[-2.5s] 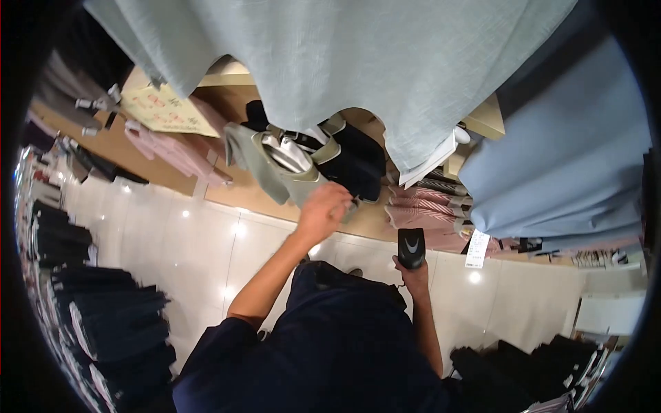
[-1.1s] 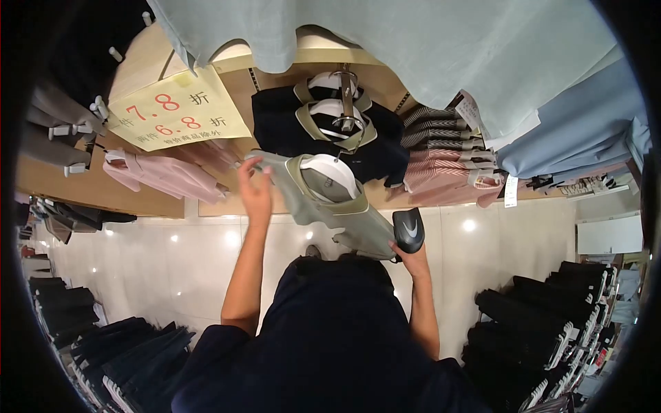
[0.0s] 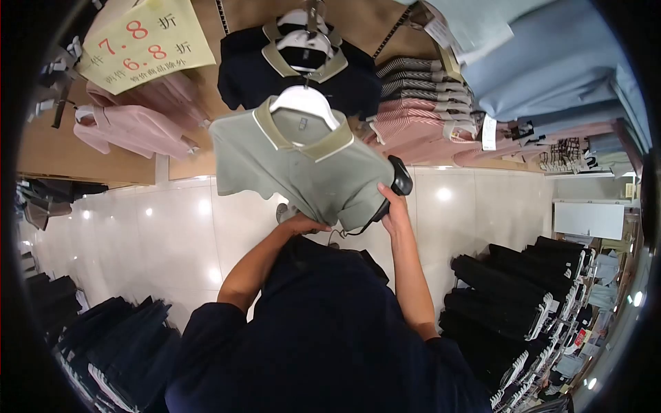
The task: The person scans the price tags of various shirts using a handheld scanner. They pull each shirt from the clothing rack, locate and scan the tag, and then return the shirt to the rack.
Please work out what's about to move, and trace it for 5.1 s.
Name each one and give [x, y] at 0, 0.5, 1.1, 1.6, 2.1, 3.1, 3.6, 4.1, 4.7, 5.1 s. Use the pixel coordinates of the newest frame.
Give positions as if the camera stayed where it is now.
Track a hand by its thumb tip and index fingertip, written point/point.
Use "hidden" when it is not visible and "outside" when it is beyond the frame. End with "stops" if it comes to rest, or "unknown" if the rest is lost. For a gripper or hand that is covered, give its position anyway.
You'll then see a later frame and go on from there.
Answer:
black handheld barcode scanner: [399, 179] [407, 239] [412, 254] [400, 252] [400, 278] [420, 274] [402, 296] [419, 273] [406, 257] [419, 191]
sage green polo shirt: [308, 170] [324, 189] [358, 231] [387, 246] [371, 251] [373, 211] [356, 218] [328, 189] [276, 171] [271, 168]
left hand: [327, 233]/[324, 215] [344, 269]/[338, 259] [356, 279]/[363, 259] [370, 309]/[366, 272] [349, 311]/[349, 273] [383, 274]/[376, 267] [379, 274]/[372, 265] [344, 271]/[335, 263] [266, 261]/[261, 255] [262, 251]/[256, 253]
right hand: [379, 187]/[379, 176] [395, 248]/[395, 247] [405, 266]/[397, 256] [395, 267]/[385, 257] [402, 296]/[387, 287] [411, 296]/[410, 288] [395, 317]/[394, 308] [406, 290]/[407, 287] [397, 264]/[398, 267] [400, 203]/[404, 200]

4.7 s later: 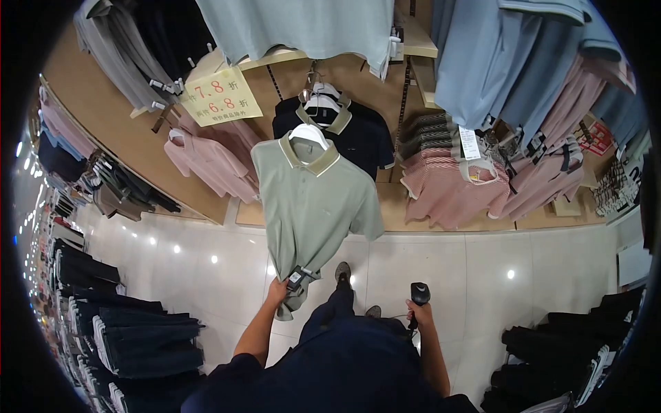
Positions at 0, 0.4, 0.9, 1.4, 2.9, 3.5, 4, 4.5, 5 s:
black handheld barcode scanner: [419, 294] [413, 210] [333, 187] [311, 188] [370, 119] [374, 124] [388, 129] [389, 134] [383, 138]
sage green polo shirt: [310, 206] [312, 211] [298, 211] [287, 196] [305, 150] [310, 152] [331, 162] [330, 164] [328, 180]
navy polo shirt with olive collar: [353, 145] [353, 145] [353, 145] [353, 145] [334, 127] [337, 121] [352, 123] [361, 160] [360, 158]
left hand: [288, 278]/[286, 275] [289, 273]/[285, 277] [273, 253]/[268, 256] [282, 241]/[278, 240] [314, 151]/[310, 137] [316, 152]/[317, 132] [362, 208]/[363, 194] [368, 213]/[371, 193] [370, 218]/[370, 207]
right hand: [408, 300]/[410, 304] [394, 220]/[401, 221] [326, 202]/[332, 185] [315, 199]/[321, 178] [368, 129]/[376, 120] [370, 139]/[373, 120] [378, 149]/[385, 128] [370, 155]/[385, 133] [374, 156]/[379, 144]

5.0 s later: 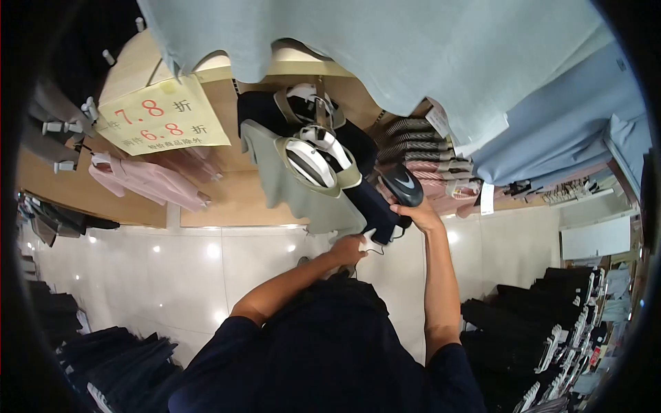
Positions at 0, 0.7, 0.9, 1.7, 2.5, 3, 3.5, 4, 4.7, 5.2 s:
black handheld barcode scanner: [402, 185] [398, 219] [430, 224] [487, 267] [458, 278] [440, 262] [424, 287] [449, 268] [447, 277] [450, 268]
navy polo shirt with olive collar: [370, 204] [363, 207] [379, 212] [456, 236] [414, 237] [438, 258] [414, 256] [422, 243] [420, 241] [405, 230]
left hand: [367, 254]/[362, 238] [387, 242]/[392, 236] [400, 252]/[402, 249] [383, 258]/[376, 257] [433, 280]/[436, 274] [434, 305]/[436, 283] [404, 313]/[411, 288] [433, 307]/[426, 286] [427, 295]/[424, 277] [409, 288]/[408, 275]
right hand: [393, 210]/[394, 189] [394, 239]/[391, 231] [418, 247]/[415, 234] [472, 282]/[475, 272] [446, 290]/[444, 285] [432, 271]/[423, 264] [420, 305]/[411, 293] [438, 284]/[437, 280] [438, 297]/[436, 288] [438, 285]/[438, 280]

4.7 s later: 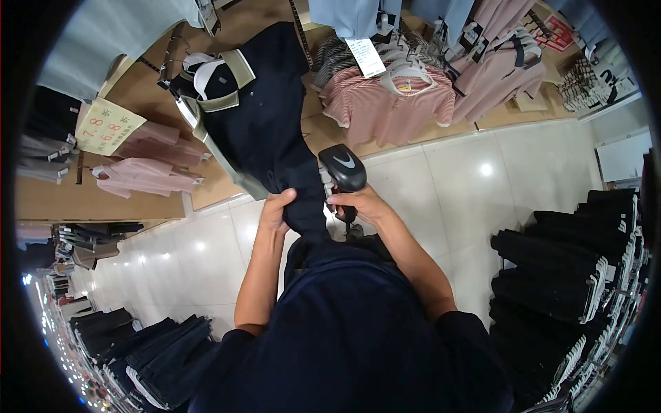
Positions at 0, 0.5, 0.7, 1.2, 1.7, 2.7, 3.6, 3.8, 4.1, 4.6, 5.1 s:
black handheld barcode scanner: [343, 169] [346, 158] [338, 158] [361, 174] [348, 224] [346, 193] [274, 90] [270, 59] [247, 54] [239, 108] [293, 74]
sage green polo shirt: [222, 160] [222, 160] [222, 160] [222, 160] [222, 160] [222, 160] [233, 150] [228, 158] [235, 152] [188, 135] [217, 133]
navy polo shirt with olive collar: [268, 129] [263, 126] [264, 123] [260, 121] [259, 116] [269, 129] [205, 101] [196, 115] [179, 126] [171, 104] [201, 101]
navy polo shirt with olive collar: [223, 73] [223, 73] [223, 73] [223, 73] [223, 73] [223, 73] [223, 73] [223, 73] [233, 75] [248, 83] [266, 95]
left hand: [295, 192]/[303, 173] [300, 193]/[304, 179] [310, 189]/[310, 173] [295, 172]/[300, 174] [299, 170]/[299, 164] [283, 184]/[274, 173] [160, 121]/[164, 134] [168, 121]/[173, 135] [177, 113]/[182, 126] [181, 106]/[177, 103] [224, 116]/[224, 111]
right hand: [331, 198]/[333, 188] [331, 182]/[334, 177] [322, 185]/[326, 180] [347, 202]/[351, 198] [340, 249]/[346, 237] [336, 216]/[346, 214] [258, 108]/[269, 104] [253, 79]/[268, 72] [238, 72]/[250, 65] [231, 127]/[238, 119] [276, 91]/[289, 87]

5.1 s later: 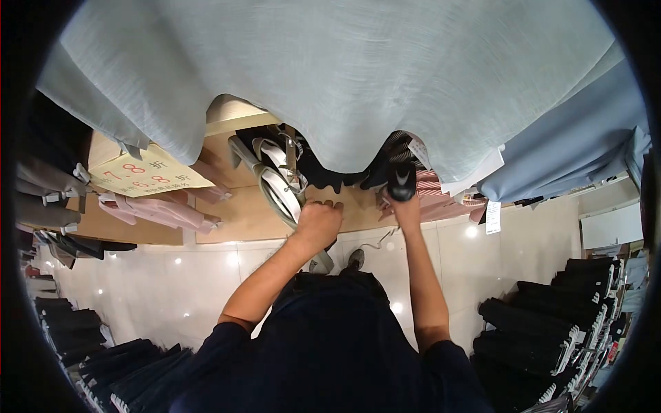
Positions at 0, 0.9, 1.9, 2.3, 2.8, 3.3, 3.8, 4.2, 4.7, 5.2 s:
black handheld barcode scanner: [402, 182] [427, 206] [434, 231] [436, 238] [456, 247] [468, 245] [466, 252] [452, 276] [439, 288] [449, 277]
sage green polo shirt: [284, 206] [347, 233] stops
navy polo shirt with olive collar: [281, 170] [336, 199] stops
navy polo shirt with olive collar: [346, 178] [364, 195] [398, 167] [385, 170] [387, 191] [393, 197] [378, 179] [353, 157] [362, 160] [362, 173]
left hand: [337, 220]/[335, 213] [391, 250]/[385, 230] [452, 220]/[439, 230] [458, 231]/[449, 245] [429, 225]/[428, 233] [426, 275]/[436, 286] [423, 266]/[426, 266] [411, 259]/[410, 243] [415, 258]/[414, 241] [420, 261]/[415, 258]
right hand: [382, 196]/[391, 191] [408, 212]/[413, 205] [417, 235]/[425, 219] [426, 252]/[432, 231] [447, 261]/[443, 252] [459, 260]/[454, 248] [456, 264]/[454, 262] [445, 294]/[446, 291] [436, 306]/[438, 300] [440, 294]/[442, 293]

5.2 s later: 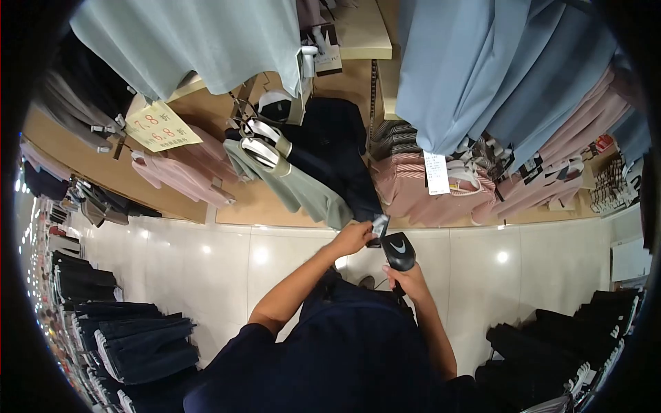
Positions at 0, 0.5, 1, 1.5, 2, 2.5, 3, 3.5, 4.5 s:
black handheld barcode scanner: [399, 252] [393, 250] [369, 206] [335, 162] [362, 199] [335, 226] [339, 252] [415, 317] [463, 347]
sage green polo shirt: [294, 190] [277, 182] [269, 178] [292, 191] [292, 186] stops
navy polo shirt with olive collar: [310, 168] [287, 162] [287, 165] [306, 164] [320, 159] stops
navy polo shirt with olive collar: [336, 150] [315, 135] stops
pale blue-green shirt: [196, 41] [196, 41] [196, 41] [196, 41] [196, 41] outside [193, 25] stops
left hand: [374, 233]/[369, 229] [319, 175]/[314, 172] [232, 146]/[225, 138] [242, 132]/[243, 135] [127, 81]/[121, 75] [202, 68]/[204, 79] [234, 139]/[236, 138] [360, 230]/[360, 227] [439, 184]/[439, 172]
right hand: [385, 269]/[389, 270] [378, 267]/[382, 264] [353, 222]/[359, 223] [318, 174]/[334, 168] [343, 205]/[348, 206] [315, 230]/[321, 237] [322, 254]/[334, 256] [399, 320]/[400, 324] [455, 345]/[453, 349]

